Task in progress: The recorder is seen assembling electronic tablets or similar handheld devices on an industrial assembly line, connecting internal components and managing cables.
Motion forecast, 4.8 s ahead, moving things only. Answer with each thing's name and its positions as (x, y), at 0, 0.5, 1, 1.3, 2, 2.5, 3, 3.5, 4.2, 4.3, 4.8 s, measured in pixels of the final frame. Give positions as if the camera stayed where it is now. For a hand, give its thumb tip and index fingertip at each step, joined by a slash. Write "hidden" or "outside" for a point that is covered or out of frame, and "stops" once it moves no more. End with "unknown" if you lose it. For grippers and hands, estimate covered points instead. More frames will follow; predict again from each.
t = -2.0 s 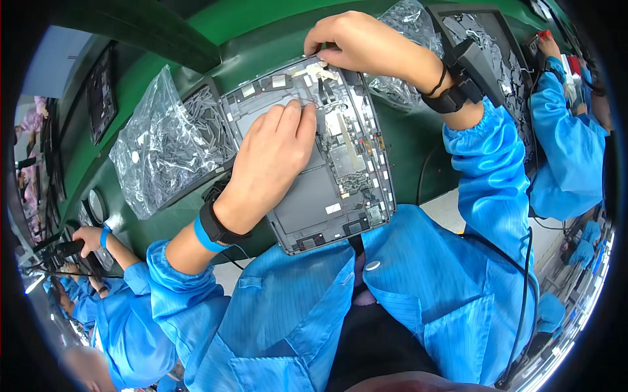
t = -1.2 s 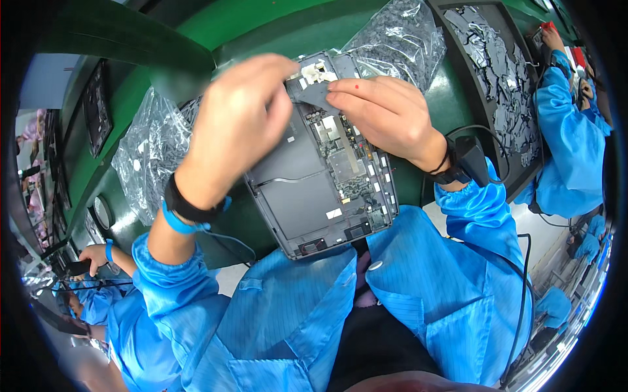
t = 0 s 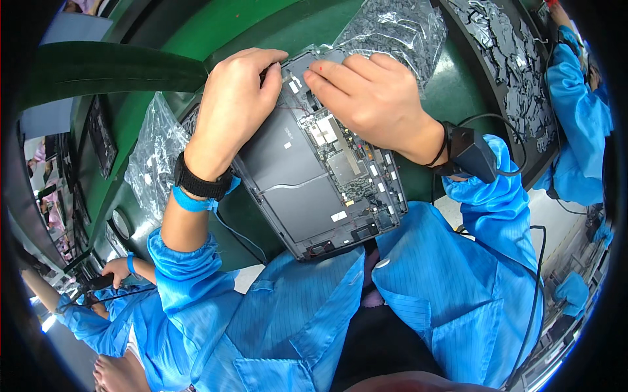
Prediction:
open tablet chassis: (310, 157) (310, 157) (310, 157) (310, 157) (310, 158) (310, 165) (286, 138) outside (161, 33) (135, 101) (135, 101)
gray plastic cover plate: (304, 68) (308, 66) (308, 66) (304, 64) (311, 68) (314, 64) (279, 8) hidden hidden hidden hidden
left hand: (273, 65)/(279, 55) (280, 67)/(283, 60) (280, 69)/(282, 63) (275, 71)/(274, 59) (282, 205)/(268, 179) (280, 200)/(267, 178) (259, 179)/(250, 151) (262, 150)/(260, 126) (273, 160)/(273, 140) (269, 161)/(269, 141) (256, 142)/(256, 123)
right hand: (333, 93)/(321, 77) (333, 102)/(328, 91) (330, 111)/(331, 103) (335, 106)/(317, 89) (334, 82)/(345, 38) (316, 79)/(313, 49) (371, 109)/(358, 52) outside (179, 4)/(181, 5) outside outside

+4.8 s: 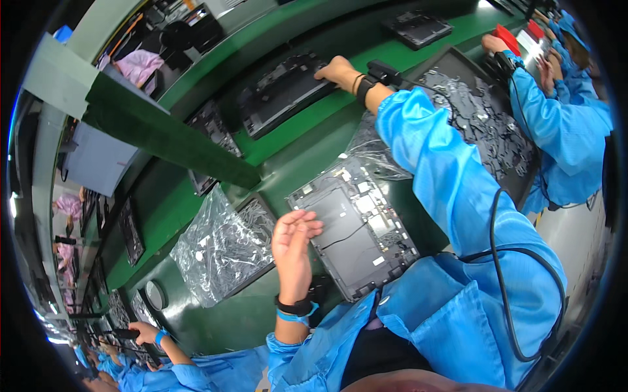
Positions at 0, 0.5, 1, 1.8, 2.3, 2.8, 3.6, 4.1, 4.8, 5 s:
open tablet chassis: (286, 93) (321, 140) (341, 237) (346, 235) (338, 234) (346, 238) stops
small gray button strip: hidden hidden hidden hidden hidden hidden (274, 234) (318, 227) (320, 229) (314, 226)
left hand: (302, 223)/(301, 210) (263, 161)/(279, 146) (299, 237)/(300, 232) (329, 191)/(328, 169) (349, 253)/(351, 228) (276, 243)/(272, 234) (271, 237)/(270, 232) (316, 233)/(319, 218) (317, 235)/(320, 219) (312, 233)/(314, 214)
right hand: (311, 78)/(321, 74) (375, 174)/(384, 135) (390, 159)/(386, 156) (396, 165)/(390, 160) (388, 170)/(388, 167) (398, 169)/(396, 164) (352, 154)/(351, 154) (346, 159)/(341, 148) (351, 163)/(339, 156) (351, 160)/(340, 156)

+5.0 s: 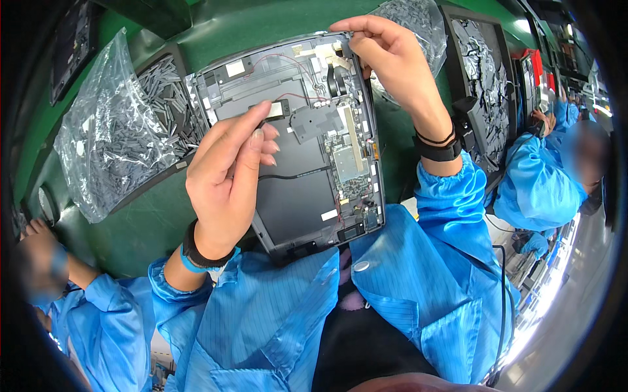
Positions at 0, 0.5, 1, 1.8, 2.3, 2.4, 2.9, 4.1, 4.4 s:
gray plastic cover plate: (315, 122) (315, 122) (315, 122) (315, 122) (315, 122) (315, 122) (315, 122) (330, 109) (340, 100)
small gray button strip: (262, 124) (267, 110) (311, 104) (320, 37) (318, 35) (315, 35) (316, 39) hidden hidden
left hand: (255, 137)/(268, 105) (261, 122)/(255, 92) (290, 111)/(303, 68) (309, 39)/(302, 30) (306, 38)/(302, 30) (304, 39)/(301, 31) (304, 42)/(296, 37) (297, 140)/(317, 103) (304, 123)/(326, 90)
right hand: (349, 45)/(333, 32) (354, 43)/(344, 25) (329, 110)/(331, 100) (344, 34)/(347, 29) (339, 37)/(344, 36) (340, 41)/(345, 39) (339, 43)/(345, 42) (345, 44)/(360, 49) (373, 70)/(377, 58)

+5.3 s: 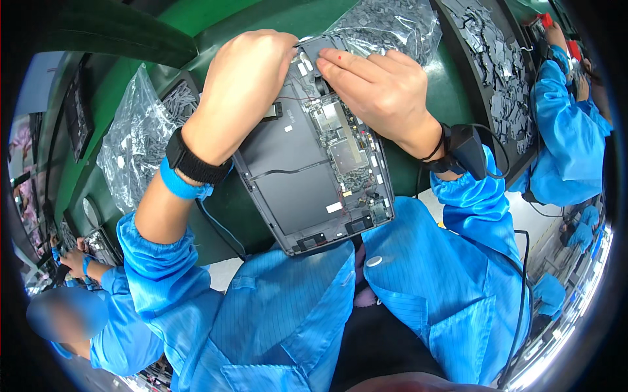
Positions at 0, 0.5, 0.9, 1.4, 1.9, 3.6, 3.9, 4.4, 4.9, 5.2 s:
open tablet chassis: (304, 149) (304, 149) (304, 149) (304, 149) (287, 138) (146, 5) stops
open tablet chassis: hidden hidden hidden hidden outside outside outside (288, 142) (295, 139) (297, 141)
gray plastic cover plate: (318, 51) (314, 50) (315, 48) (319, 59) (333, 34) hidden hidden hidden hidden hidden
left hand: (287, 52)/(288, 41) (286, 50)/(286, 43) (283, 51)/(287, 42) (242, 92)/(236, 48) (251, 190)/(241, 153) (249, 55)/(260, 41) outside (216, 132)/(230, 122) (215, 120)/(202, 108) (298, 74)/(298, 41)
right hand: (339, 80)/(330, 67) (335, 79)/(325, 72) (335, 76)/(325, 67) (373, 94)/(353, 61) (374, 148)/(374, 103) outside outside (385, 67)/(384, 61) (383, 84)/(379, 75) (385, 79)/(384, 75)

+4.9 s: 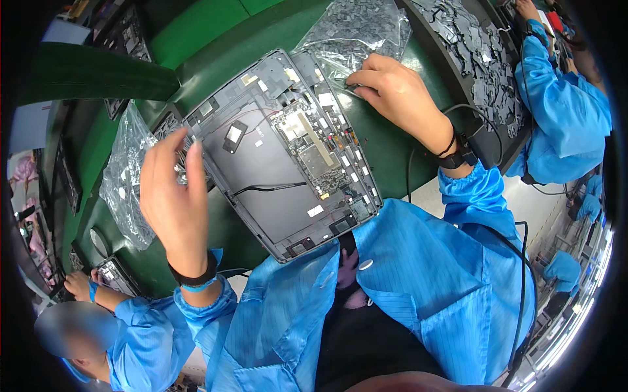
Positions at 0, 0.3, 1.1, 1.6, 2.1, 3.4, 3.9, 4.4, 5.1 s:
small gray button strip: hidden hidden hidden hidden (177, 149) (250, 146) (247, 141) (260, 121) (264, 117)
left hand: (203, 148)/(190, 138) (275, 95)/(270, 63) (180, 168)/(177, 162) (194, 153)/(190, 151) (175, 155)/(172, 152) (245, 158)/(244, 143) (239, 152)/(229, 128) (251, 133)/(237, 102) (255, 126)/(243, 81)
right hand: (362, 91)/(358, 83) (363, 86)/(362, 82) (365, 63)/(360, 53) (309, 54)/(313, 50) (298, 53)/(295, 43) (301, 56)/(289, 42) (302, 58)/(289, 47) (284, 100)/(274, 88) (276, 107)/(272, 89)

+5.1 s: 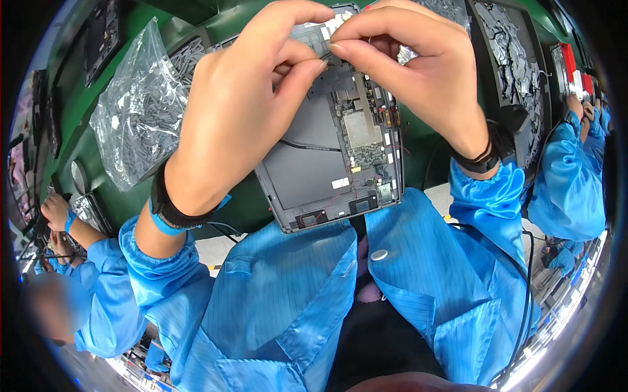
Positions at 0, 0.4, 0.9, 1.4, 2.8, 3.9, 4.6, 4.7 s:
gray plastic cover plate: (332, 80) (332, 80) (332, 80) (332, 80) (345, 66) (349, 19) (344, 18) (344, 18)
small gray button strip: (327, 56) (338, 38) (335, 9) (331, 9) hidden hidden hidden hidden
left hand: (313, 62)/(317, 11) (323, 33)/outside (320, 13)/(316, 3) (319, 12)/(309, 5) (309, 92)/(323, 57) (321, 21)/(332, 6) (314, 11)/(311, 10) (315, 15)/(321, 6)
right hand: (345, 49)/(345, 31) (357, 35)/(363, 30) (362, 11)/(369, 5) (349, 8)/(350, 1) (381, 58)/(378, 45) (373, 53)/(367, 31) (364, 55)/(356, 37) (363, 53)/(356, 39)

